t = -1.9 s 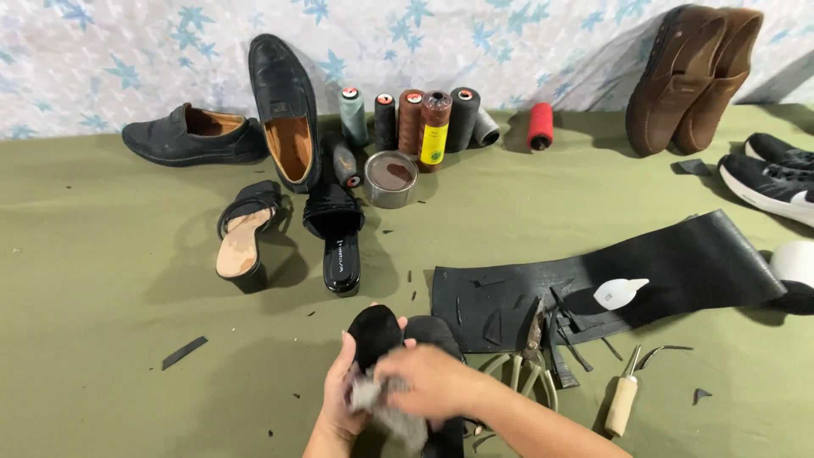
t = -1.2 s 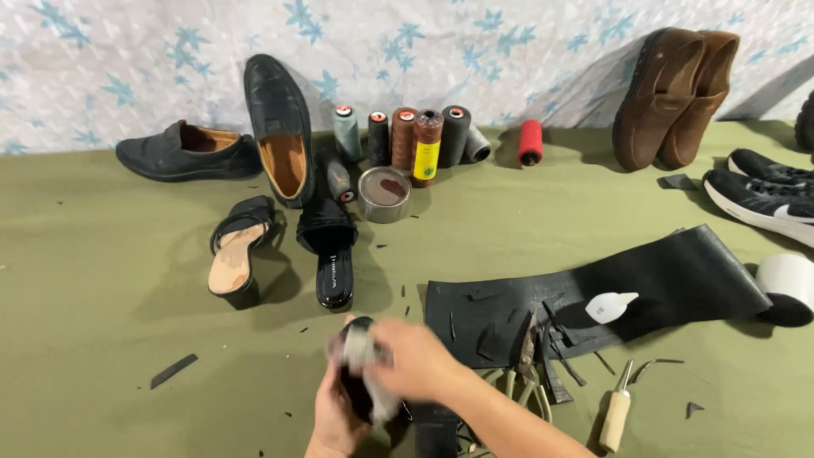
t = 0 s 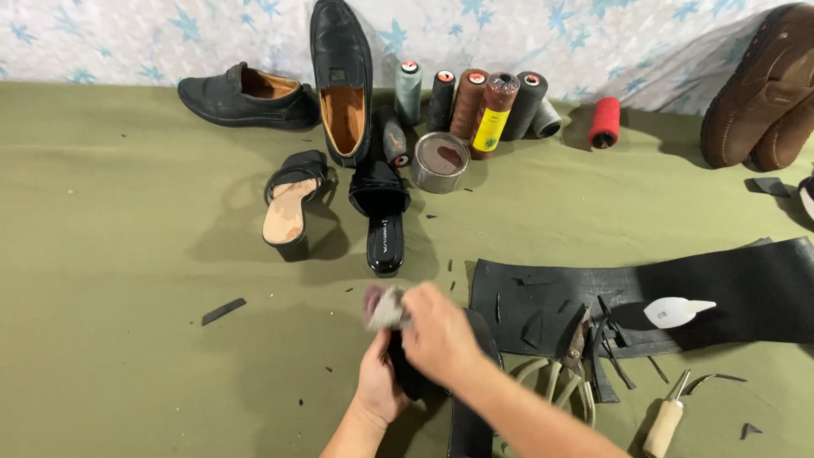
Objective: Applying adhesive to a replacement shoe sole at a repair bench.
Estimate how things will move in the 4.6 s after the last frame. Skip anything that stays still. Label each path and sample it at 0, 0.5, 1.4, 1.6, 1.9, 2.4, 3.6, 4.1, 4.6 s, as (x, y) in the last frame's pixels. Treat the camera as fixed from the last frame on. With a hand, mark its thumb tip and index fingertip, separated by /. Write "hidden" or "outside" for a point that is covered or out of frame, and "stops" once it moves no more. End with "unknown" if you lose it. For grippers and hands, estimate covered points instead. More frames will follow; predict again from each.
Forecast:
grey and purple rag: (384, 308) (414, 297) (383, 385) (415, 287) (401, 340) (414, 301) (408, 328) (411, 372) (481, 309)
black rubber sole piece: (406, 361) (410, 353) (394, 325) (390, 336) (389, 327) (391, 340) (392, 347) (393, 325) (409, 335)
left hand: (386, 314)/(424, 303) (373, 311)/(413, 290) (354, 305)/(389, 282) (348, 305)/(391, 282) (375, 317)/(394, 286) (360, 307)/(400, 289) (362, 311)/(410, 291) (344, 303)/(404, 287) (401, 315)/(418, 303)
right hand: (411, 320)/(411, 313) (409, 312)/(415, 299) (411, 372)/(389, 350) (419, 313)/(415, 291) (426, 347)/(409, 319) (433, 324)/(425, 300) (431, 347)/(415, 326) (440, 378)/(426, 374) (493, 334)/(494, 310)

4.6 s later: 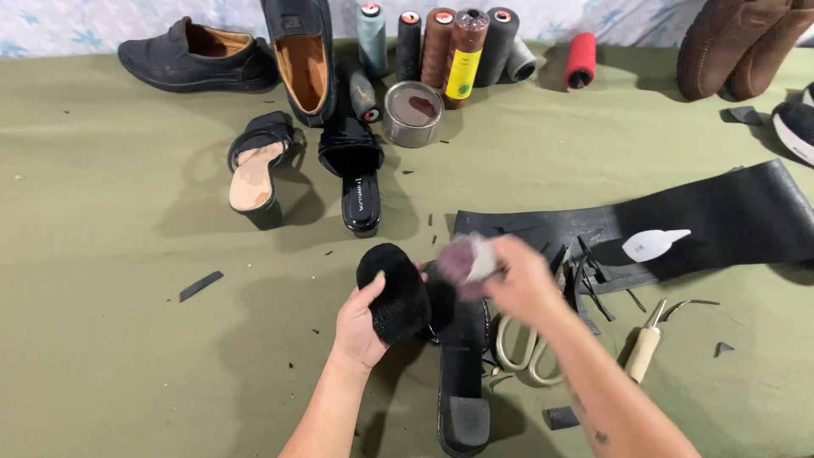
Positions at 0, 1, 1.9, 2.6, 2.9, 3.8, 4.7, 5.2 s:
grey and purple rag: (466, 263) (509, 236) stops
black rubber sole piece: (393, 293) (402, 294) (527, 296) (531, 311) stops
left hand: (384, 274)/(400, 261) (376, 283)/(375, 286) (423, 314)/(432, 306) (462, 310)/(439, 274) (460, 304)/(435, 262) (431, 296)/(427, 282) (422, 285)/(420, 277) (427, 281)/(429, 270)
right hand: (477, 285)/(478, 262) (440, 328)/(455, 280) (551, 302)/(542, 305) (593, 340)/(599, 315) (587, 363)/(592, 342) (612, 363)/(634, 339) (447, 329)/(467, 272) (453, 348)/(459, 293)

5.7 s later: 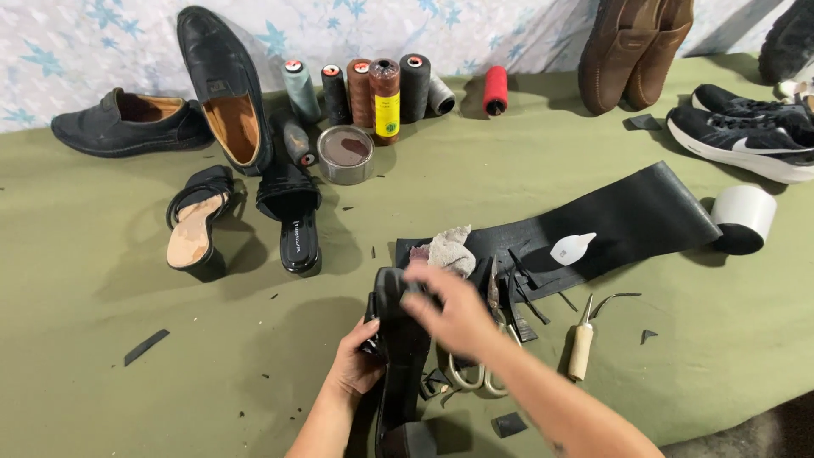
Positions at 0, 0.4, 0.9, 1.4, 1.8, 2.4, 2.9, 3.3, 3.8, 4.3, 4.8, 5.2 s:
grey and purple rag: (446, 252) (438, 250) (387, 337) (374, 333) (373, 315) (352, 330) (363, 316) (426, 380) (398, 358) (368, 335) (404, 333) (371, 333)
black block-heel sandal: (401, 356) (406, 369) (384, 383) (379, 378) (384, 384) (387, 392) (389, 391) (383, 383) stops
left hand: (379, 321)/(393, 304) (396, 330)/(391, 321) (357, 307)/(365, 313) (342, 300)/(372, 311) (341, 297)/(368, 308) (346, 306)/(373, 307) (346, 306)/(376, 301) (331, 305)/(376, 310) (337, 311)/(364, 309) (337, 302)/(362, 309) (328, 312)/(368, 302) (328, 314)/(373, 305)
right hand: (406, 300)/(405, 271) (433, 269)/(436, 244) (384, 353)/(394, 346) (379, 347)/(382, 343) (379, 327)/(373, 318) (360, 338)/(355, 333) (368, 327)/(368, 313) (417, 378)/(429, 387) (366, 332)/(378, 339) (356, 326)/(360, 323) (400, 343)/(404, 335) (374, 342)/(371, 335)

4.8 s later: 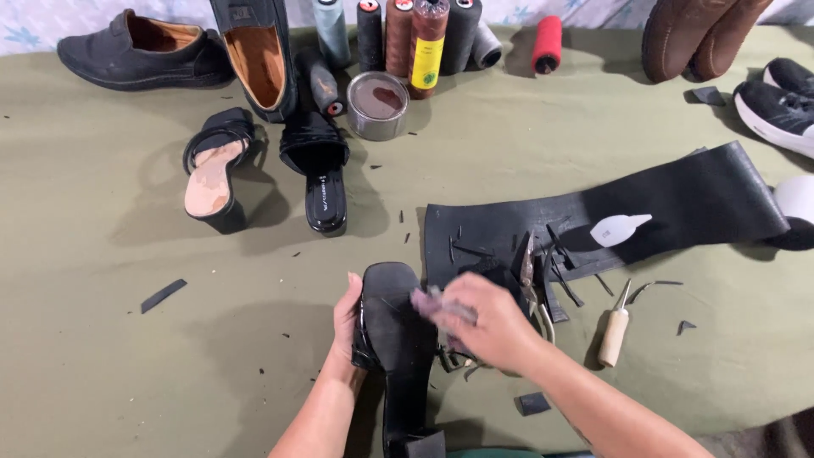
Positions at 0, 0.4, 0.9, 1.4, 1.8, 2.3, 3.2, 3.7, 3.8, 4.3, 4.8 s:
grey and purple rag: (438, 307) (404, 304) (410, 292) (397, 285) (384, 283) (378, 286) (369, 391) (381, 379) (386, 329) (382, 320) (379, 321)
black block-heel sandal: (402, 356) (400, 355) (398, 359) (396, 355) (402, 363) (399, 361) (397, 340) (396, 337) (395, 354) (395, 358) (398, 364)
left hand: (354, 277)/(397, 270) (355, 279)/(403, 274) (347, 277)/(400, 281) (345, 279)/(397, 276) (358, 278)/(391, 287) (351, 271)/(387, 284) (353, 270)/(405, 285) (352, 272)/(404, 281) stops
right hand: (433, 317)/(437, 308) (407, 314)/(404, 306) (414, 302)/(409, 293) (400, 302)/(403, 295) (390, 311)/(389, 318) (387, 307)/(383, 314) (380, 396)/(388, 396) (384, 387)/(393, 385) (388, 346)/(391, 351) (392, 342)/(394, 345) (388, 344)/(384, 350)

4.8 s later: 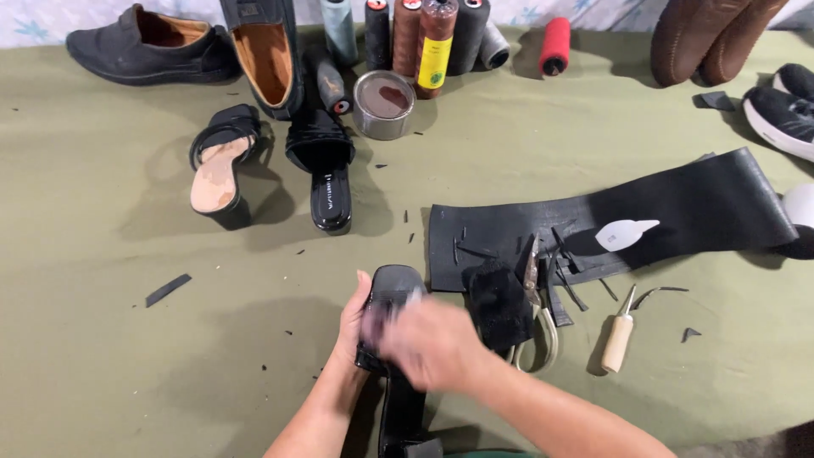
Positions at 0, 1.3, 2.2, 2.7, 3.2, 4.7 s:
grey and purple rag: (380, 323) (373, 289) (441, 330) (452, 344) stops
black block-heel sandal: (398, 366) (398, 359) (399, 351) (416, 349) (394, 346) (405, 355)
white glue bottle: (621, 234) (621, 234) (621, 234) (621, 234) (623, 231) (448, 315)
small white glue cap: (650, 224) (650, 224) (650, 224) (650, 224) (638, 220) (485, 317)
left hand: (362, 275)/(404, 280) (369, 272)/(391, 275) (361, 271)/(397, 282) (407, 309)/(393, 276) (358, 304)/(349, 287) (365, 310)/(365, 312)
right hand: (389, 347)/(385, 353) (379, 295)/(383, 287) (444, 340)/(448, 329) (556, 291)/(611, 262) (600, 227)/(617, 232) (435, 320)/(449, 302)

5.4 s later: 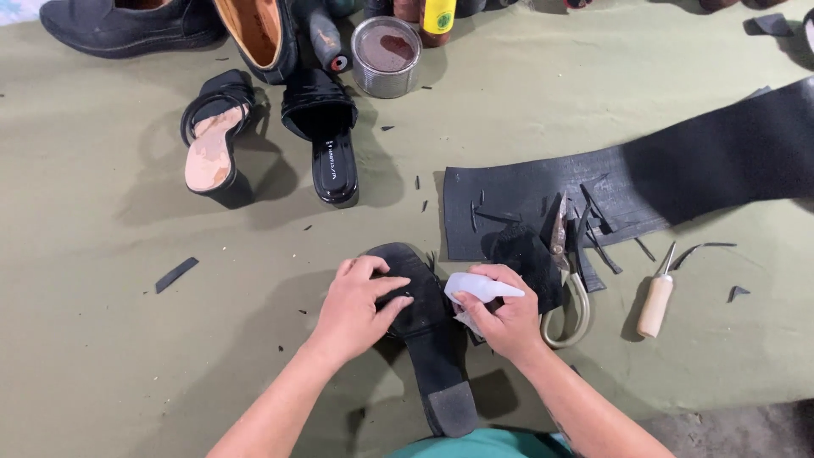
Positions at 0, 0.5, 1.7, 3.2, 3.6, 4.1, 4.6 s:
white glue bottle: (471, 288) (473, 287) (457, 292) (484, 268) (472, 272) (467, 285) (481, 256)
small white glue cap: (511, 291) (511, 291) (490, 306) (512, 255) (462, 232) (415, 267) (326, 285)
left hand: (402, 298)/(402, 283) (365, 272)/(371, 278) (307, 276)/(314, 273) (394, 273)/(370, 238) (429, 286)/(421, 252) (427, 275)/(429, 267) (339, 286)/(337, 280)
right hand: (457, 290)/(472, 272) (460, 291)/(476, 274) (449, 306)/(454, 275) (482, 276)/(479, 249) (466, 285)/(458, 261) (468, 291)/(463, 278) (478, 260)/(491, 232)

